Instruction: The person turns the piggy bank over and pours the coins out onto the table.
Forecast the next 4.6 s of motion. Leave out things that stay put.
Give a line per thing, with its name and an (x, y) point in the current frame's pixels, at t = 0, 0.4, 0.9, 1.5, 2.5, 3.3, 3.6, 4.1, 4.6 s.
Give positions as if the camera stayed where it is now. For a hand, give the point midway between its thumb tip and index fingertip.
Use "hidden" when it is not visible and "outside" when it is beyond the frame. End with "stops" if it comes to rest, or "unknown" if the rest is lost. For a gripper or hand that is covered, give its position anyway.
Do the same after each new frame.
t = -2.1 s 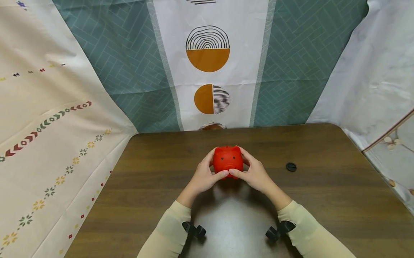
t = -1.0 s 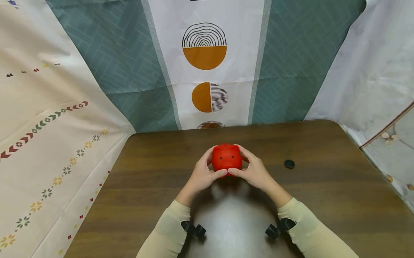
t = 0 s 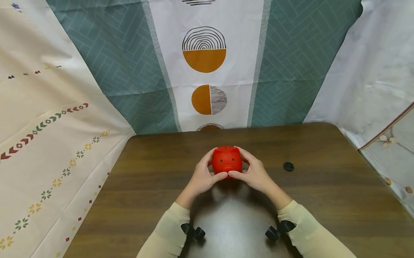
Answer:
red piggy bank: (227, 161) (227, 157) (226, 155) (226, 153) (226, 159) stops

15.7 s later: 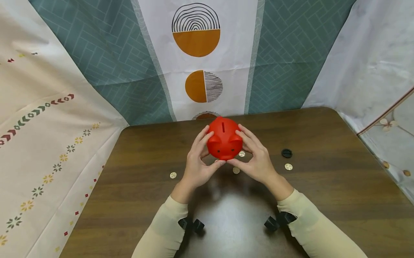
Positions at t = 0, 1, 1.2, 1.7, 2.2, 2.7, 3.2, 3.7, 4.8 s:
red piggy bank: (224, 139) (223, 146) (224, 147) (223, 145) (224, 140) (223, 147) (223, 148) (224, 142) (223, 147)

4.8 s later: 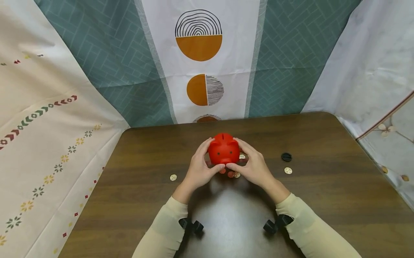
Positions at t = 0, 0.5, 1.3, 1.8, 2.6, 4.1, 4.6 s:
red piggy bank: (224, 150) (224, 150) (223, 145) (219, 147) (202, 146) (182, 144) (182, 145)
left hand: (218, 152) (218, 150) (218, 150) (214, 153) (196, 152) (174, 149) (175, 150)
right hand: (228, 151) (227, 150) (229, 150) (224, 152) (206, 151) (183, 148) (183, 149)

